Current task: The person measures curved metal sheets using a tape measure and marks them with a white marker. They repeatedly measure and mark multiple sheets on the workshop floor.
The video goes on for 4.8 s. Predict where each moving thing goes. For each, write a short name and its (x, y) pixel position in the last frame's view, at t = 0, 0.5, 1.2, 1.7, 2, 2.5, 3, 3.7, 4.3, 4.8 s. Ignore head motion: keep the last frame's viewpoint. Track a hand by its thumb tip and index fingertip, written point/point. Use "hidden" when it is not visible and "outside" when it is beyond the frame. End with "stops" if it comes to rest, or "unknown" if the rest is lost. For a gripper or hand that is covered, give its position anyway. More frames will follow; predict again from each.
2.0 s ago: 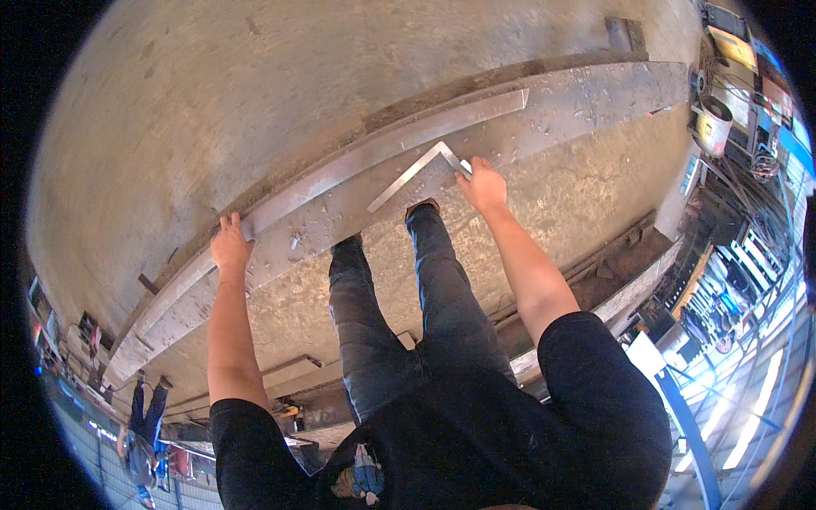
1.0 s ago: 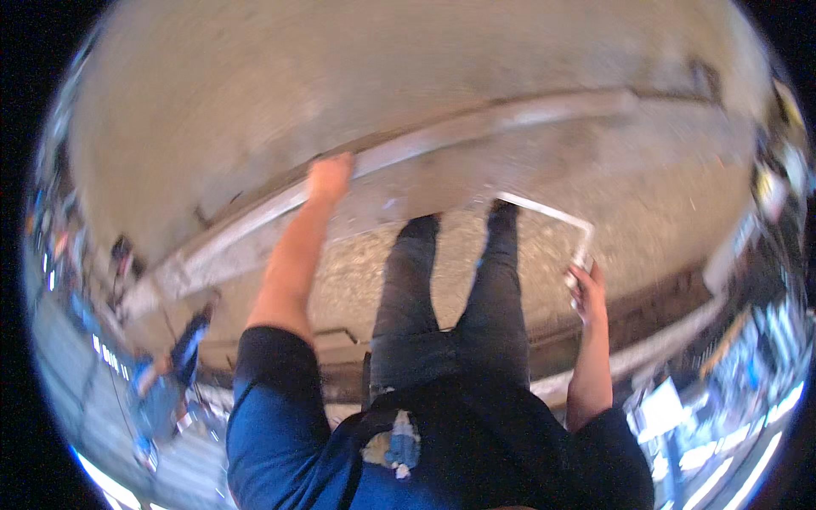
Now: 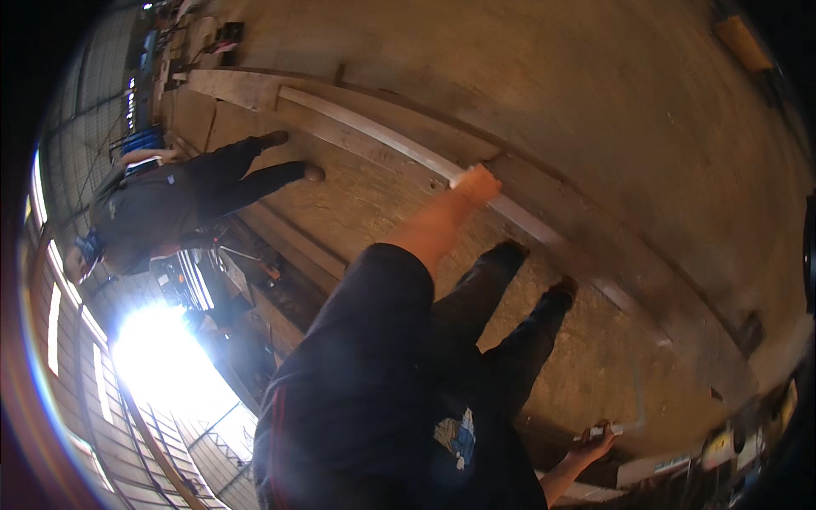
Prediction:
L-shaped steel square: (639, 402) (634, 405) (589, 413) (605, 247) (606, 243) (605, 245) (604, 242) (605, 243) (601, 238) (450, 212)
tape measure with yellow blade: (456, 180) (463, 234) (471, 336) (535, 225) (545, 218) (541, 214) (540, 216) (543, 218) (531, 216) (368, 240)
white chalk marker: (615, 430) (588, 442) (555, 447) (599, 291) (604, 289) (601, 293) (608, 296) (619, 275) (563, 342) (503, 418)
long flat steel bar: (491, 198) (551, 218) stops
left hand: (489, 191)/(489, 187) (480, 236)/(469, 224) (511, 332)/(507, 310) (575, 233)/(573, 212) (577, 224)/(574, 204) (573, 223)/(570, 208) (572, 221)/(571, 208) (574, 223)/(573, 210) (566, 217)/(565, 205) (399, 227)/(397, 210)
right hand: (608, 427)/(611, 422) (596, 438)/(603, 433) (567, 440)/(568, 435) (593, 289)/(598, 285) (598, 281)/(601, 285) (597, 286)/(600, 294) (604, 293)/(610, 294) (612, 280)/(614, 286) (556, 350)/(560, 352) (494, 421)/(494, 419)

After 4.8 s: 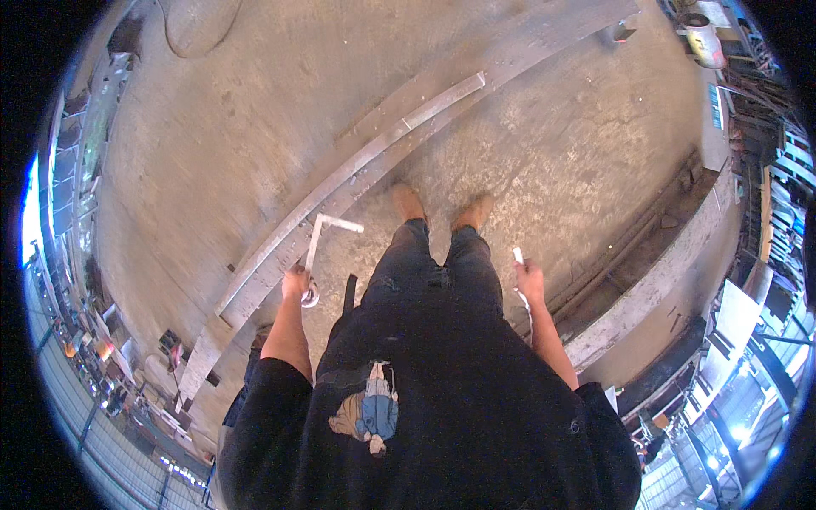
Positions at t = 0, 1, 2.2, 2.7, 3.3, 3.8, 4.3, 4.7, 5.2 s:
L-shaped steel square: (316, 235) (386, 264) (393, 212) (539, 182) (490, 142) (512, 73) (500, 44) (505, 52) (505, 52)
tape measure with yellow blade: (310, 296) (401, 307) (421, 277) (485, 256) (477, 181) (378, 167) stops
white chalk marker: (518, 256) (608, 283) (565, 249) hidden hidden (515, 87) (510, 49) (498, 79) (497, 84)
left hand: (308, 269)/(302, 268) (396, 288)/(393, 298) (421, 251)/(408, 253) (507, 227)/(488, 211) (504, 153)/(474, 128) (394, 147)/(390, 155) (389, 144)/(384, 156) (388, 145)/(383, 156) (384, 148)/(378, 160)
right hand: (515, 266)/(519, 266) (599, 283)/(597, 285) (554, 258)/(555, 256) (517, 198)/(512, 193) (487, 157)/(489, 161) (504, 84)/(508, 89) (500, 54)/(514, 45) (485, 85)/(489, 82) (483, 87)/(485, 86)

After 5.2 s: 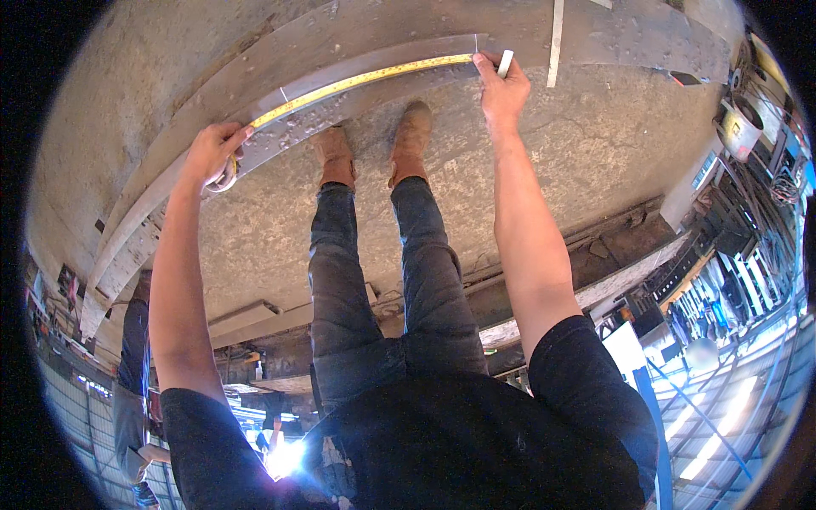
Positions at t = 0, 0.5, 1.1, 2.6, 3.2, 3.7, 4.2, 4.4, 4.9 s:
tape measure with yellow blade: (222, 176) (226, 171) (233, 164) (236, 165) (240, 162) stops
white chalk marker: (505, 64) (511, 62) (514, 58) (515, 59) (419, 84) (353, 89) stops
left hand: (251, 129)/(243, 142) (258, 127)/(250, 139) (260, 123)/(253, 137) (262, 116)/(253, 135) (263, 117)/(252, 135) (262, 117)/(255, 134) stops
right hand: (477, 57)/(482, 56) (484, 56)/(488, 57) (482, 55)/(489, 57) (483, 55)/(489, 58) (415, 90)/(421, 90) (349, 102)/(362, 92) stops

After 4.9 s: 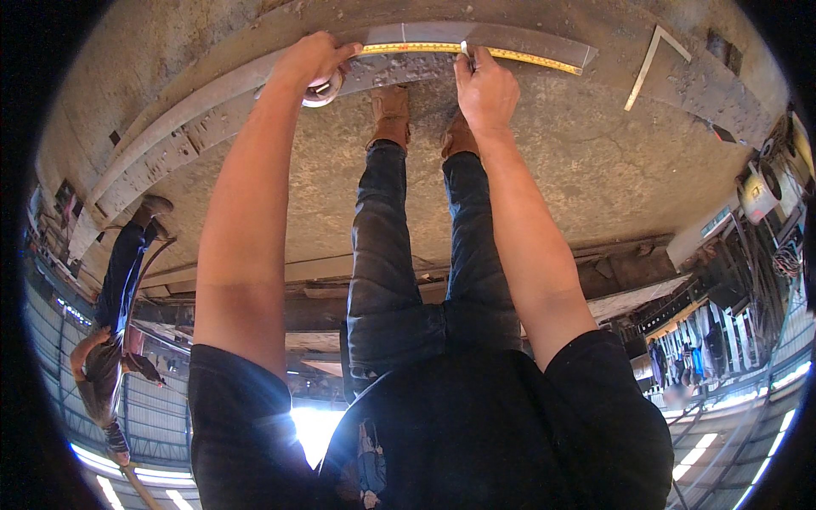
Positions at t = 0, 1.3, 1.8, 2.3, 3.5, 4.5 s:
tape measure with yellow blade: (323, 89) (326, 87) (351, 257) (392, 270) (395, 267) (398, 265)
white chalk marker: (464, 48) (466, 50) (471, 46) (469, 41) (465, 67) (455, 28)
left hand: (361, 49)/(345, 67) (364, 50)/(345, 66) (385, 216)/(375, 232) (409, 228)/(400, 241) (412, 225)/(400, 239) (415, 222)/(402, 238)
right hand: (461, 57)/(472, 56) (464, 55)/(476, 51) (468, 54)/(480, 53) (466, 49)/(480, 50) (461, 75)/(466, 41) (453, 36)/(466, 37)

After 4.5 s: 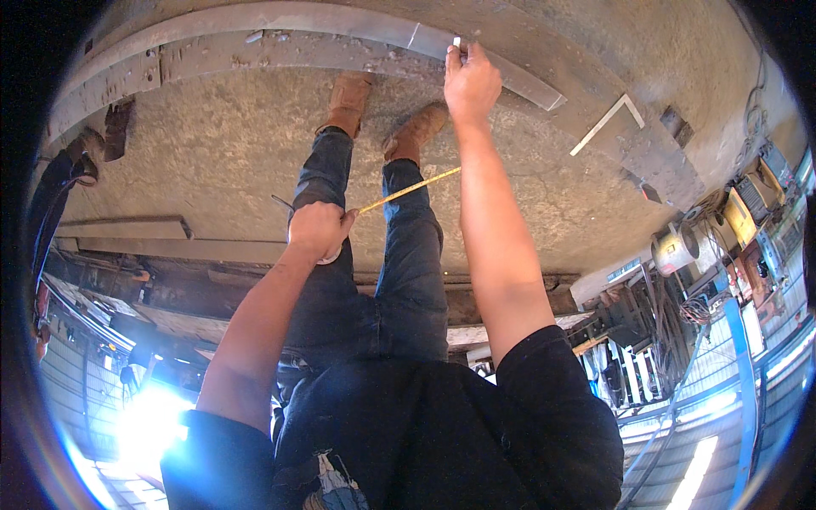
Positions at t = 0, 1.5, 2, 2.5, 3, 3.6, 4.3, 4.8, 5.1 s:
tape measure with yellow blade: (329, 254) (244, 294) (298, 304) (348, 337) (358, 341) (422, 364) (498, 376) (501, 368) (506, 367)
white chalk marker: (456, 43) (512, 240) (587, 220) (572, 238) (547, 279) (579, 167) (529, 92) (475, 151) (459, 170)
long flat steel bar: (293, 17) (293, 17) (293, 17) (293, 17) (293, 17) (293, 17) (280, 39) (255, 128) (253, 175)
left hand: (356, 213)/(337, 227) (248, 256)/(249, 265) (274, 295)/(286, 295) (330, 330)/(340, 329) (360, 328)/(362, 329) (399, 355)/(406, 356) (481, 364)/(492, 366) (485, 360)/(494, 362) (490, 358)/(501, 359)
right hand: (452, 50)/(461, 54) (509, 253)/(509, 247) (569, 223)/(571, 217) (561, 247)/(560, 246) (537, 289)/(552, 271) (569, 182)/(589, 159) (532, 110)/(545, 83) (474, 168)/(488, 140) (455, 188)/(470, 153)

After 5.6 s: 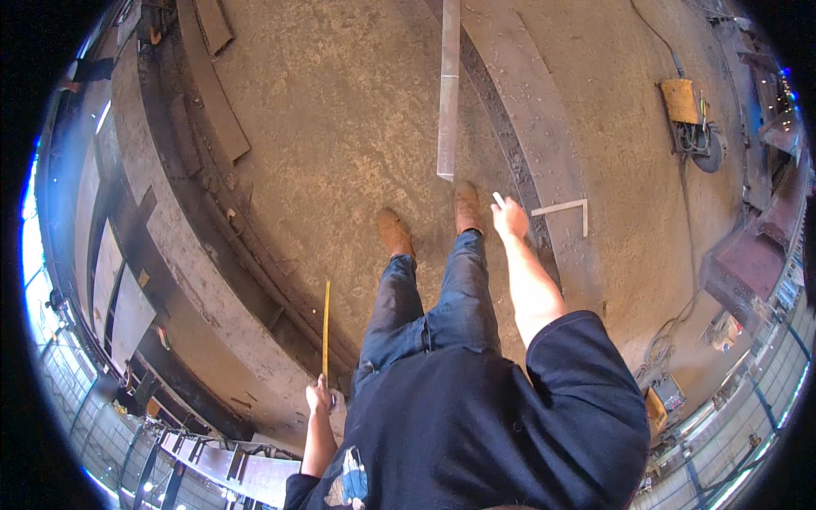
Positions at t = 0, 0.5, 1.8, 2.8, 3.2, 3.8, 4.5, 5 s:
L-shaped steel square: (565, 207) (565, 207) (437, 264) (415, 499) (472, 498) outside outside outside
tape measure with yellow blade: (333, 400) (360, 413) hidden (465, 485) (477, 495) outside outside outside
white chalk marker: (498, 200) (543, 220) hidden (417, 490) (465, 492) outside outside outside
left hand: (323, 373)/(324, 389) (351, 385)/(351, 402) (466, 412)/(475, 405) (452, 492)/(448, 482) (465, 500)/(468, 495) outside/(466, 507) outside outside
right hand: (494, 203)/(504, 204) (532, 215)/(530, 229) (455, 287)/(458, 284) (424, 493)/(421, 489) (471, 496)/(471, 491) outside outside outside

